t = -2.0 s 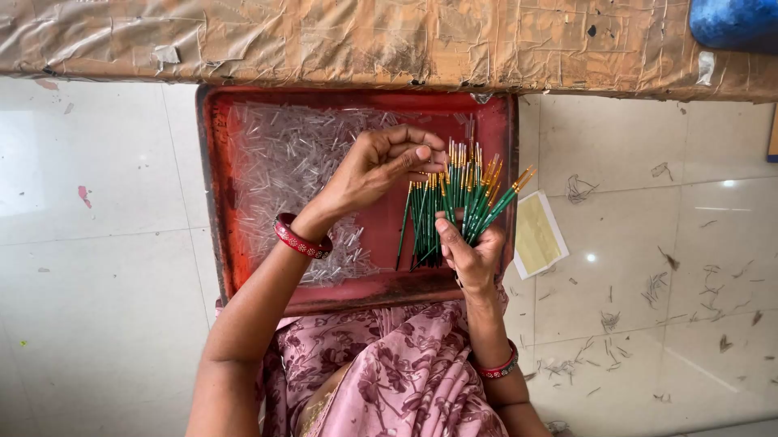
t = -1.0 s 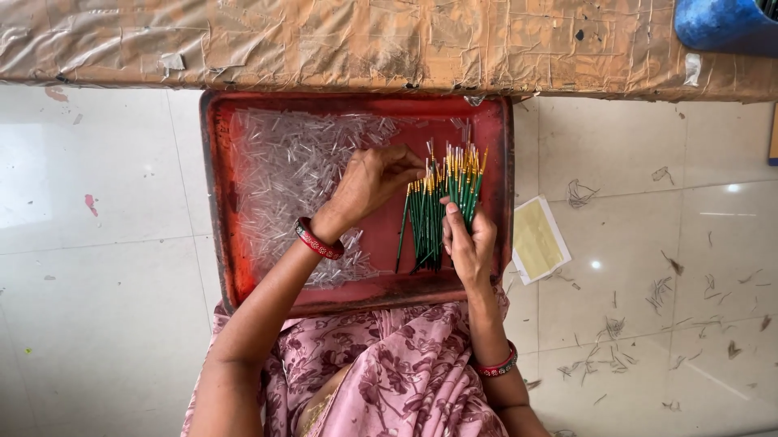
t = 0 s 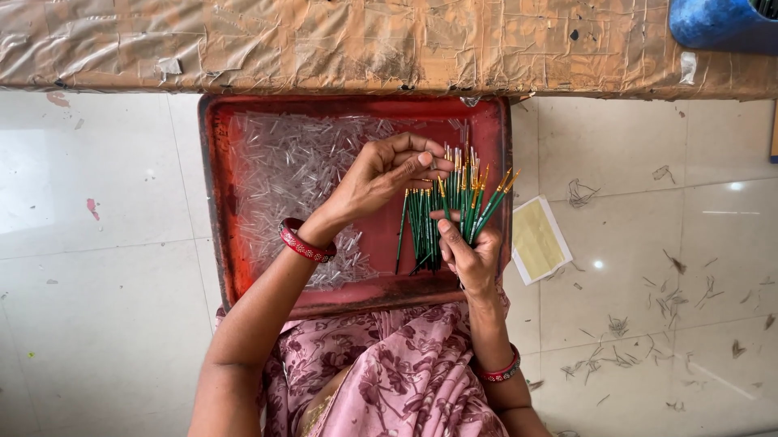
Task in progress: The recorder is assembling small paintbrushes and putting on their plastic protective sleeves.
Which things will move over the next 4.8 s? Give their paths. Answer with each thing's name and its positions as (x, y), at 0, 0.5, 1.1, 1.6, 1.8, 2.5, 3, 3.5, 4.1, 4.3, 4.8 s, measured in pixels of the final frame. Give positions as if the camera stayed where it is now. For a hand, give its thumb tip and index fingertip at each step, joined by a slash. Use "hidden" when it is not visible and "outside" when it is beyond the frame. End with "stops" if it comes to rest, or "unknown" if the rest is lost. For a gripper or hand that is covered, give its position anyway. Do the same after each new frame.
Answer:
small bunch of green paintbrushes: (477, 216) (474, 193) (476, 195) (457, 192) (456, 192) (465, 207) (466, 207) (477, 194) (473, 210) (472, 210) (463, 202)
left hand: (423, 156)/(439, 153) (352, 135)/(337, 107) (324, 159)/(316, 157) (338, 161)/(342, 167) (377, 167)/(372, 161) (416, 151)/(433, 153) (420, 165)/(429, 166) (412, 181)/(408, 171) (415, 152)/(429, 148) (415, 153)/(427, 148) (409, 151)/(409, 142)
right hand: (445, 222)/(434, 217) (465, 190)/(472, 177) (466, 207)/(455, 201) (448, 204)/(429, 200) (447, 206)/(430, 200) (439, 220)/(433, 219) (440, 219)/(433, 215) (460, 199)/(446, 187) (440, 221)/(436, 220) (439, 221)/(436, 220) (444, 208)/(440, 197)

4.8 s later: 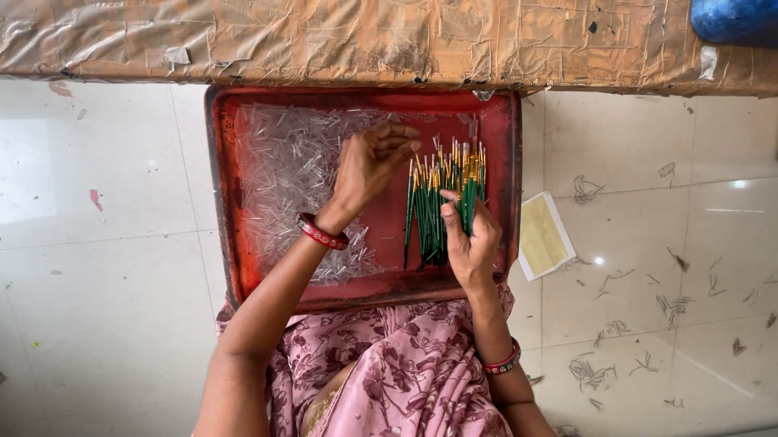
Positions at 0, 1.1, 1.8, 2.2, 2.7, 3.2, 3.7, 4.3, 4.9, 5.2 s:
small bunch of green paintbrushes: (468, 199) (459, 203) (458, 211) (464, 216) (476, 189) (471, 186) (459, 197) (469, 214) (446, 208) (455, 191)
left hand: (414, 147)/(414, 138) (434, 182)/(436, 176) (427, 163)/(440, 158) (433, 172)/(443, 173) (382, 192)/(375, 186) (344, 219)/(346, 224) (375, 162)/(377, 155) (415, 151)/(429, 147) (415, 156)/(414, 140) (419, 176)/(421, 166)
right hand: (449, 205)/(445, 194) (442, 209)/(430, 214) (443, 215)/(430, 219) (443, 217)/(429, 218) (466, 197)/(461, 192) (472, 200)/(456, 195) (453, 206)/(440, 202) (440, 221)/(433, 219) (434, 209)/(430, 200) (451, 203)/(438, 196)

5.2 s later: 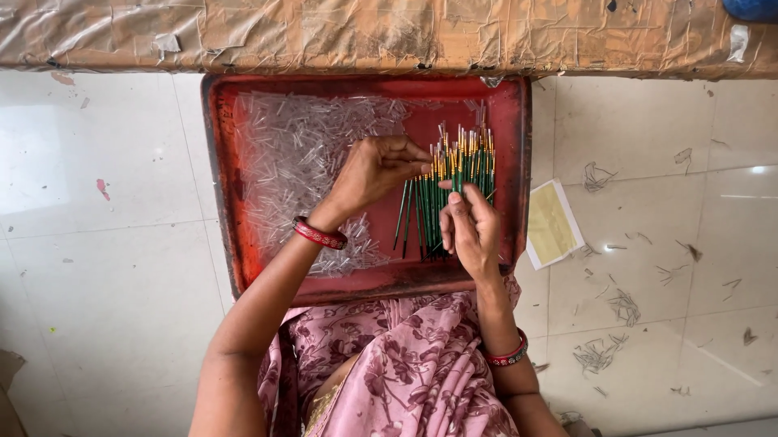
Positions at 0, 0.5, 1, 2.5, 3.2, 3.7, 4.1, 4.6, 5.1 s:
small bunch of green paintbrushes: (457, 182) (467, 207) (447, 196) hidden hidden hidden hidden hidden hidden
pile of sleeved green paintbrushes: (447, 198) (447, 198) (447, 198) (447, 198) (461, 199) (484, 202) (477, 206) stops
left hand: (420, 166)/(422, 157) (422, 149)/(438, 144) (422, 155)/(418, 145) (431, 156)/(424, 140) (450, 205)/(428, 201) (469, 195)/(442, 183) (463, 188)/(451, 184) (469, 182)/(451, 181) (464, 180)/(448, 186)
right hand: (452, 195)/(439, 187) (443, 209)/(432, 212) (435, 198)/(434, 194) (466, 209)/(470, 203) (468, 207)/(471, 197) (511, 197)/(522, 185) outside outside outside

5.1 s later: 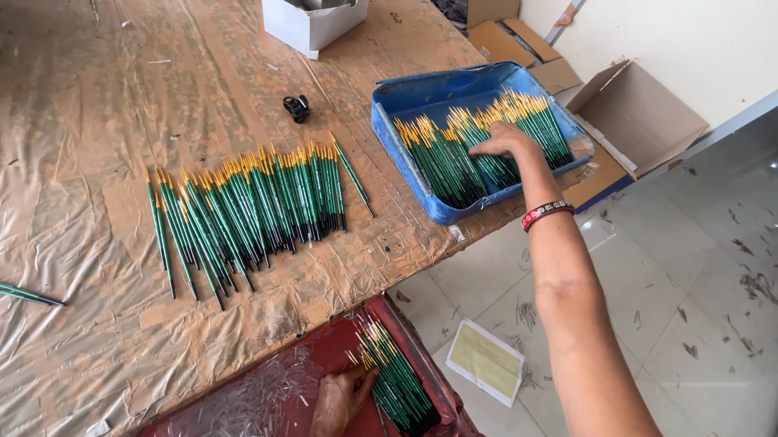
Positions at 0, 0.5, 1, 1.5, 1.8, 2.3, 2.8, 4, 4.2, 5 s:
large bunch of green paintbrushes: (491, 153) (490, 145) (439, 130) (374, 233) (380, 228) (371, 233) (354, 391) (370, 388) stops
left hand: (371, 372)/(365, 385) (369, 379)/(360, 391) (371, 381)/(361, 390) (370, 381)/(354, 396) (371, 384)/(352, 403) (363, 374)/(358, 390) (364, 393)/(349, 361) (350, 382)/(333, 352) (349, 383)/(335, 355) (336, 375)/(321, 369)
right hand: (469, 153)/(492, 144) (471, 154)/(491, 137) (403, 129)/(403, 127) (350, 213)/(357, 209) (350, 219)/(358, 216) (345, 239)/(355, 238) outside/(368, 428) (354, 428)/(360, 408) (353, 429)/(358, 405) (351, 425)/(360, 402)

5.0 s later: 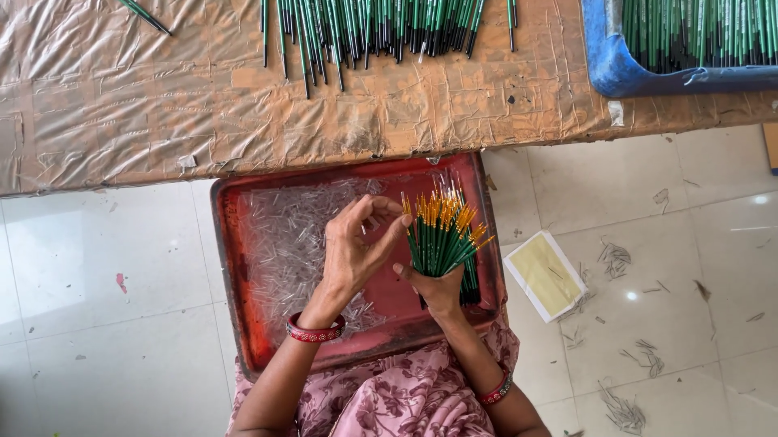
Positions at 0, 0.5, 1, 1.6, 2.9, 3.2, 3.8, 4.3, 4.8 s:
large bunch of green paintbrushes: (439, 248) (440, 255) (438, 253) (434, 257) (485, 245) (481, 242) (439, 259) (415, 263) (420, 262)
single green paintbrush: (412, 239) (413, 245) (410, 244) (404, 237) (382, 256) (411, 261) hidden hidden hidden
left hand: (409, 222)/(396, 209) (409, 225)/(396, 193) (403, 223)/(393, 200) (386, 198)/(388, 185) (365, 211)/(375, 211) (390, 236)/(391, 225) (394, 243)/(412, 233) (431, 252)/(421, 245) (424, 237)/(414, 236)
right hand: (398, 268)/(413, 254) (403, 266)/(420, 244) (400, 266)/(423, 244) (399, 268)/(418, 250) (447, 254)/(451, 254) (444, 248)/(449, 247) (408, 272)/(413, 277) (383, 298)/(387, 275) (385, 289)/(395, 269)

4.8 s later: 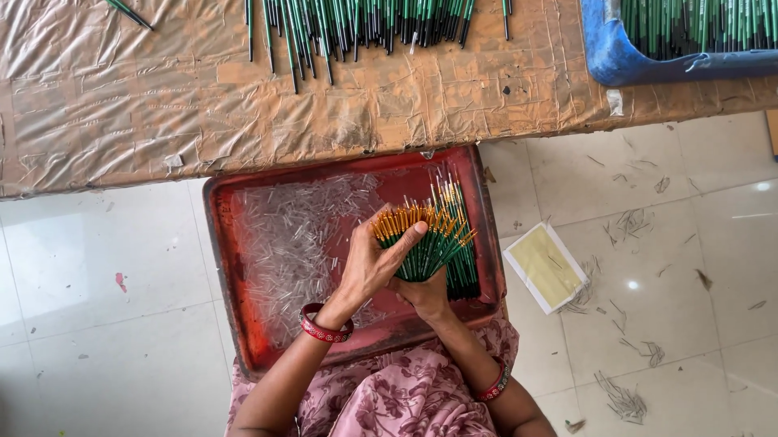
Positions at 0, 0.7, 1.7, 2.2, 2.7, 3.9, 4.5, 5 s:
large bunch of green paintbrushes: (421, 251) (419, 258) (429, 260) (422, 262) (416, 263) (408, 261) (418, 255) (438, 242)
single green paintbrush: hidden hidden (456, 377) (457, 384) (393, 230) (385, 32) hidden hidden
left hand: (422, 226)/(413, 226) (415, 236)/(407, 225) outside/(424, 436) outside (409, 254)/(400, 225) outside outside (409, 184)/(393, 186)
right hand: (387, 279)/(397, 259) (383, 282)/(396, 253) (396, 286)/(402, 276) (389, 288)/(397, 282) (388, 284)/(394, 262) (380, 284)/(388, 276) (385, 276)/(394, 272) (403, 266)/(412, 254)

